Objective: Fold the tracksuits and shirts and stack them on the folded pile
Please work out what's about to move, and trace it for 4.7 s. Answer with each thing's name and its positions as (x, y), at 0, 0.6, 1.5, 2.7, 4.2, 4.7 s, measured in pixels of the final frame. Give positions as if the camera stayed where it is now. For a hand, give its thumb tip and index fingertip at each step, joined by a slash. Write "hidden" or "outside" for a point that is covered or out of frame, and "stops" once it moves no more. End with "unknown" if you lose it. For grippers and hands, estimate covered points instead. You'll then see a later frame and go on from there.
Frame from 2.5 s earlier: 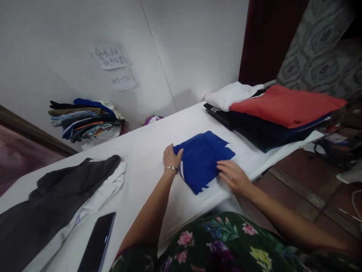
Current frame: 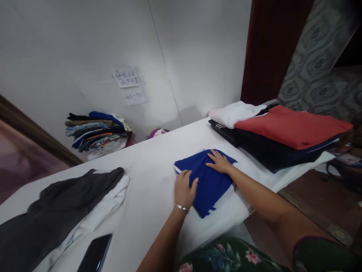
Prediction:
blue tracksuit top with white stripes: (206, 179) (207, 180) (206, 183) (205, 176) (196, 182) (199, 184)
left hand: (196, 179)/(193, 172) (182, 163)/(176, 161) (179, 165)/(177, 165) (186, 176)/(185, 177) (184, 180)/(179, 173) (180, 183)/(178, 177)
right hand: (206, 164)/(208, 154) (203, 147)/(200, 145) (204, 151)/(204, 152) (229, 166)/(233, 153) (219, 167)/(215, 158) (220, 167)/(215, 156)

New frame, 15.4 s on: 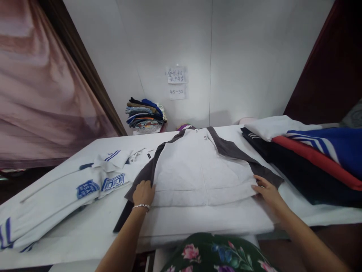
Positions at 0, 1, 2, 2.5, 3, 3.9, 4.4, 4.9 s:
white shirt with dark grey sleeves: (201, 168) (204, 176) (205, 177) (202, 180) (205, 174) (192, 174) stops
left hand: (154, 185)/(151, 188) (176, 183)/(174, 176) (202, 162)/(203, 160) unknown
right hand: (252, 185)/(252, 177) (269, 179)/(272, 171) (252, 113)/(252, 104) (247, 174)/(246, 166) (252, 176)/(249, 172) (221, 183)/(217, 181) (232, 194)/(232, 183) (234, 194)/(233, 190)

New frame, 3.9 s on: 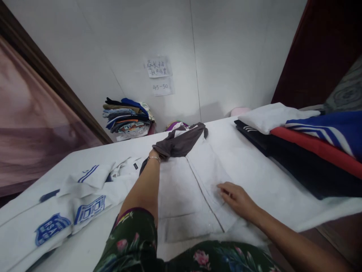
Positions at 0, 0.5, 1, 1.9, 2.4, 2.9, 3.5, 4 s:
white shirt with dark grey sleeves: (187, 185) (187, 183) (187, 187) (192, 180) (201, 176) (200, 178) (191, 177) (190, 181)
right hand: (221, 193)/(217, 190) (236, 202)/(233, 187) (238, 204)/(236, 198) (219, 177)/(215, 167) (221, 175)/(217, 165) (228, 175)/(226, 167) (230, 177)/(230, 166) (245, 216)/(241, 195)

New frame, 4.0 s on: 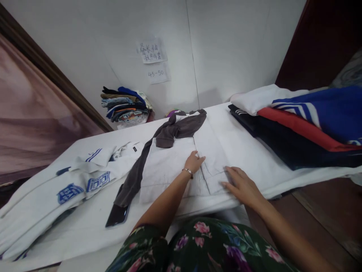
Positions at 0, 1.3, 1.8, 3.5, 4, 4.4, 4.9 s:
left hand: (204, 158)/(198, 152) (196, 156)/(194, 151) (201, 147)/(197, 141) (199, 151)/(203, 147) (195, 162)/(193, 156) (197, 169)/(197, 161) (198, 172)/(200, 168)
right hand: (223, 183)/(222, 169) (201, 168)/(202, 158) (199, 142)/(201, 133) unknown

